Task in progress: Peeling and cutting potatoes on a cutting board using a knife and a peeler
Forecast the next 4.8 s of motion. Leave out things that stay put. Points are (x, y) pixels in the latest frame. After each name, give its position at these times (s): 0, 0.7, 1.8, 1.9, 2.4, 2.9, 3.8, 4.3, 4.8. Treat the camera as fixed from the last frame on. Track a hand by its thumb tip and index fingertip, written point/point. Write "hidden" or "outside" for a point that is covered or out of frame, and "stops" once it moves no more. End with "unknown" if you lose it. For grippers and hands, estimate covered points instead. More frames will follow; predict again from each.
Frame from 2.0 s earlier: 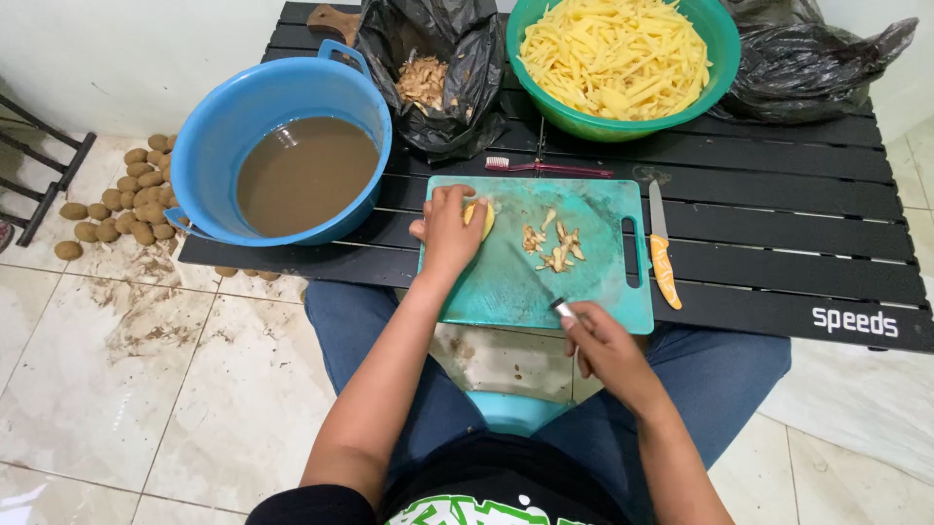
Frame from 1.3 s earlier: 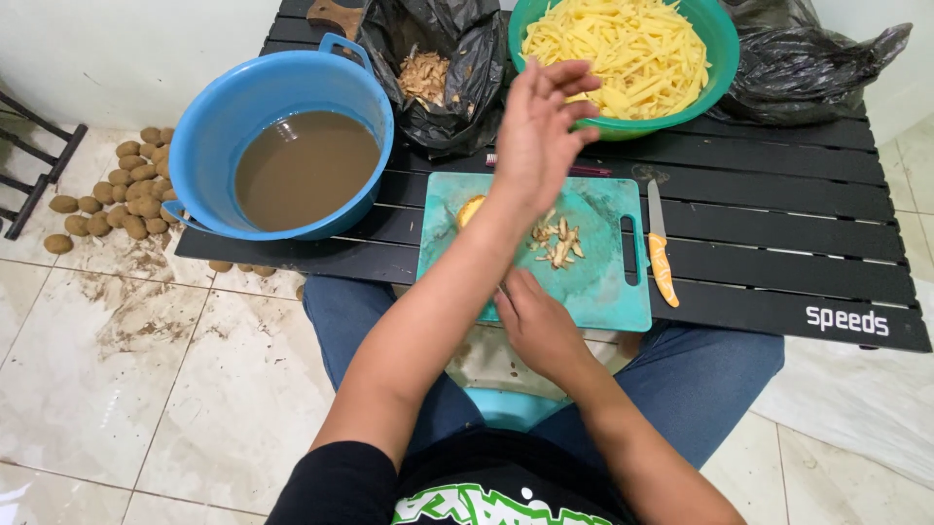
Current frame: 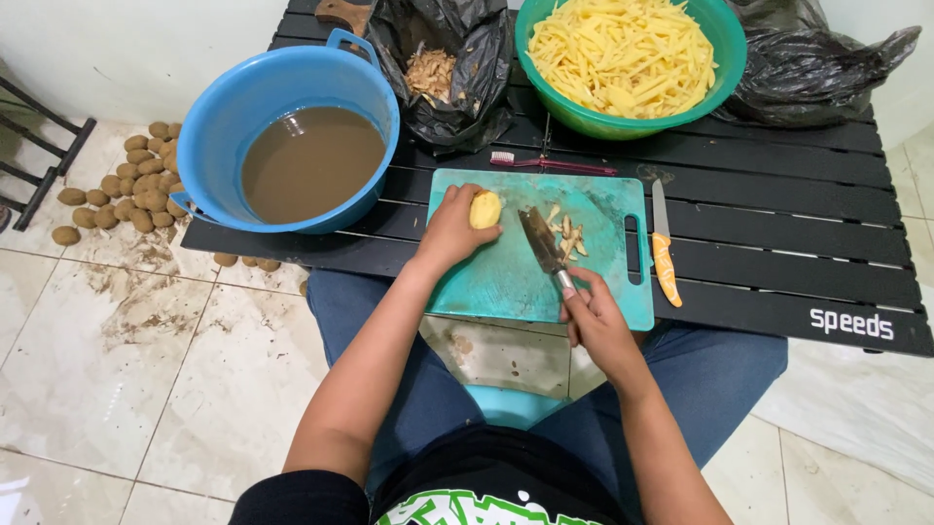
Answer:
partly peeled potato: (485, 210) (508, 224) (521, 240) (517, 242) (522, 244) (518, 246) (526, 250) (507, 246) (524, 251)
black-handled peeler knife: (552, 260) (555, 241) (565, 230) (557, 247) (562, 240) (555, 248) (554, 243) (548, 264) (558, 234)
left hand: (501, 235)/(483, 195) (497, 202)/(515, 204) (510, 216)/(534, 215) (512, 217)/(531, 214) (510, 220)/(531, 225) (501, 220)/(515, 231) (522, 223)/(539, 226) (500, 214)/(519, 218) (517, 219)/(535, 225)
right hand: (572, 291)/(568, 273) (571, 273)/(574, 262) (577, 258)/(585, 247) (568, 271)/(575, 260) (574, 268)/(580, 263) (565, 274)/(576, 266) (567, 268)/(575, 262) (562, 290)/(568, 281) (574, 261)/(576, 254)

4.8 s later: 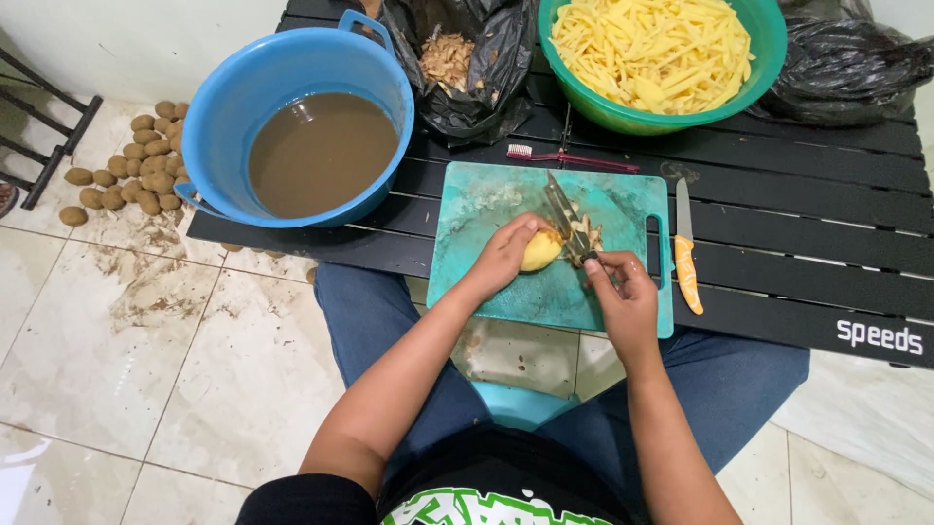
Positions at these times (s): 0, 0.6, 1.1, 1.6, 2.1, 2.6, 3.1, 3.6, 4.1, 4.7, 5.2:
partly peeled potato: (541, 251) (533, 249) (536, 230) (536, 244) (555, 254) (531, 243) (528, 243) (540, 246) (532, 248) (539, 251) (546, 252)
black-handled peeler knife: (578, 235) (569, 242) (584, 244) (580, 261) (588, 240) (575, 260) (573, 260) (578, 248) (577, 267) (581, 262) (583, 252)
left hand: (535, 218)/(554, 224) (527, 218)/(545, 229) (552, 252)/(538, 203) (555, 268)/(545, 212) (557, 285)/(560, 239) (551, 265)/(541, 217) (547, 261)/(539, 214) (556, 274)/(546, 232) (545, 266)/(542, 225) (545, 273)/(545, 238) (547, 277)/(544, 242)
right hand: (593, 264)/(596, 256) (586, 273)/(588, 265) (598, 276)/(602, 267) (592, 286)/(603, 281) (599, 266)/(608, 262) (587, 289)/(597, 280) (585, 287)/(594, 281) (590, 276)/(600, 270) (589, 293)/(599, 281) (595, 285)/(604, 277) (597, 280)/(605, 275)

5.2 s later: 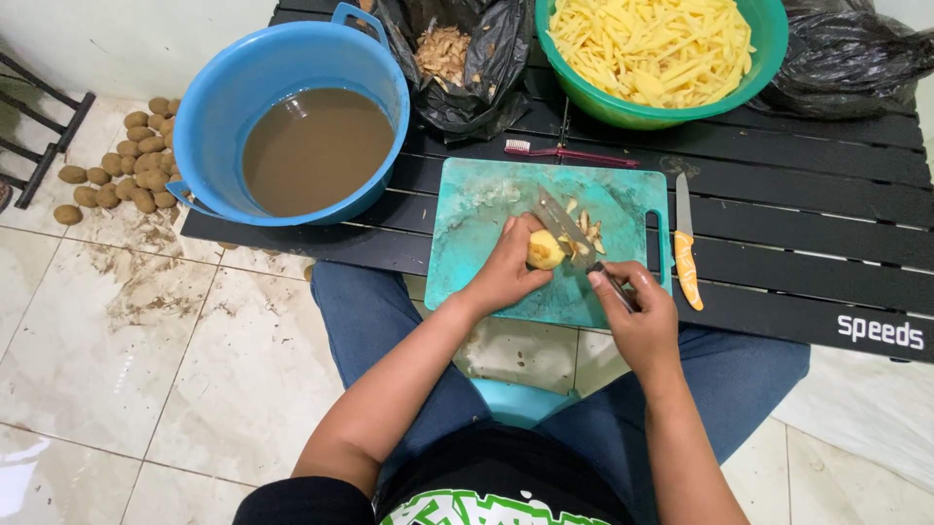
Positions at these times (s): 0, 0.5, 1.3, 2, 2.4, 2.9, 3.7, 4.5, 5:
partly peeled potato: (544, 249) (530, 247) (532, 248) (541, 247) (530, 251) (542, 250) (544, 237) (509, 218) (518, 214)
black-handled peeler knife: (582, 249) (578, 264) (577, 258) (586, 245) (579, 269) (605, 247) (594, 226) (565, 255) (556, 264)
left hand: (545, 275)/(542, 239) (544, 265)/(536, 223) (538, 275)/(551, 215) (526, 276)/(542, 230) (526, 272)/(543, 228) (532, 277)/(549, 228) (537, 254)/(539, 203) (494, 204)/(506, 196) (503, 204)/(509, 202)
right hand: (596, 277)/(604, 272) (587, 289)/(599, 282) (589, 285)/(597, 276) (601, 272)/(607, 266) (593, 297)/(602, 286) (618, 278)/(623, 273) (574, 254)/(573, 253) (580, 285)/(587, 280) (569, 290)/(577, 284)

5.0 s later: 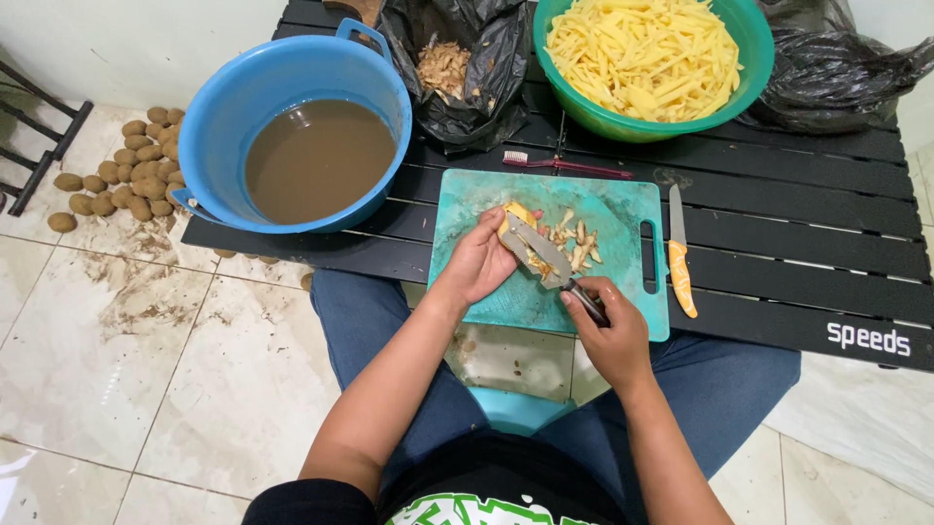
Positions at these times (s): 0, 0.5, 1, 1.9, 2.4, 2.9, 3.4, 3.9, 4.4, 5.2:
partly peeled potato: (517, 223) (513, 221) (513, 230) (508, 219) (515, 228) (526, 248) (530, 248) (522, 231) (509, 229) (521, 243)
black-handled peeler knife: (555, 271) (552, 268) (547, 259) (549, 265) (546, 252) (547, 232) (558, 233) (577, 214) (544, 253) (557, 238)
left hand: (502, 213)/(508, 211) (504, 218)/(509, 211) (503, 220)/(512, 209) (497, 213)/(507, 194) (500, 218)/(519, 193) (514, 226)/(528, 232) (518, 226)/(526, 224) (509, 216)/(522, 212) (498, 214)/(510, 218) (513, 221)/(519, 226)
right hand: (567, 297)/(575, 291) (565, 293)/(569, 292) (559, 285)/(563, 288) (562, 294)/(572, 290) (554, 282)/(562, 283) (556, 259)/(564, 259) (567, 264)/(574, 265) (589, 240)/(592, 242) (548, 282)/(562, 278) (568, 265)/(575, 266)

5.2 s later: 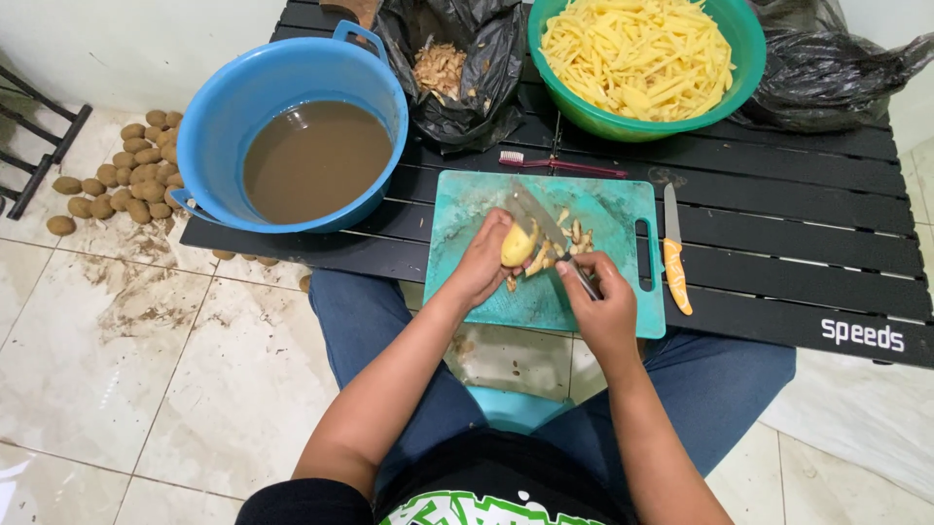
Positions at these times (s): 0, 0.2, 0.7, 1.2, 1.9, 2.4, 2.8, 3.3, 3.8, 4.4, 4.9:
partly peeled potato: (517, 244) (528, 248) (501, 229) (500, 238) (512, 231) (520, 245) (533, 251) (511, 229) (509, 234) (512, 238) (514, 245)
black-handled peeler knife: (552, 238) (559, 216) (573, 246) (541, 250) (545, 261) (551, 242) (564, 201) (557, 247) (540, 252) (547, 252) (548, 247)
left hand: (509, 221)/(515, 227) (517, 227)/(526, 230) (498, 209)/(513, 215) (500, 210)/(505, 219) (499, 216)/(509, 223) (510, 223)/(518, 224) (526, 229)/(537, 234) (506, 212)/(512, 218) (499, 217)/(519, 234) (495, 212)/(523, 231) (505, 217)/(528, 233)
right hand: (563, 264)/(570, 266) (570, 244)/(574, 247) (583, 273)/(586, 275) (548, 279)/(560, 279) (549, 290)/(562, 289) (561, 268)/(564, 273) (569, 230)/(573, 234) (566, 276)/(570, 278) (543, 280)/(553, 283) (553, 285)/(565, 283) (554, 276)/(566, 276)

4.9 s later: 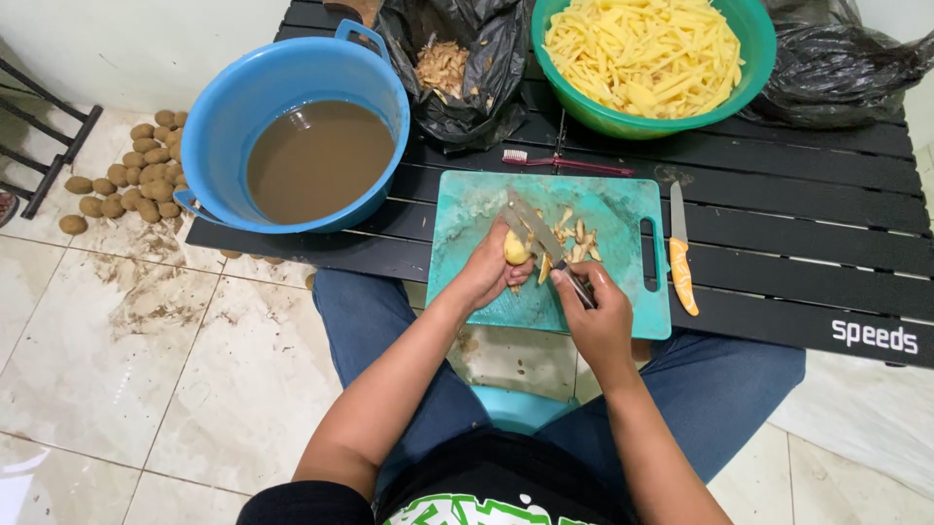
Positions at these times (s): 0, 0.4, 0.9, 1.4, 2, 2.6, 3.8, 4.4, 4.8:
partly peeled potato: (517, 245) (523, 239) (518, 240) (535, 251) (528, 234) (535, 251) (542, 257) (530, 258) (547, 260)
black-handled peeler knife: (550, 248) (565, 236) (549, 265) (573, 221) (556, 273) (590, 221) (581, 213) (564, 259) (594, 222)
left hand: (507, 217)/(530, 234) (509, 218)/(532, 222) (510, 221)/(528, 245) (523, 229)/(548, 236) (513, 226)/(532, 225) (524, 234)/(544, 229) (533, 243)/(544, 238) (521, 232)/(537, 225) (542, 260)/(553, 236)
right hand: (556, 277)/(568, 277) (576, 268)/(581, 272) (553, 291)/(566, 294) (582, 247)/(589, 251) (563, 301)/(573, 303) (599, 248)/(601, 255) (593, 238)/(593, 245) (572, 287)/(581, 293) (605, 251)/(608, 256)

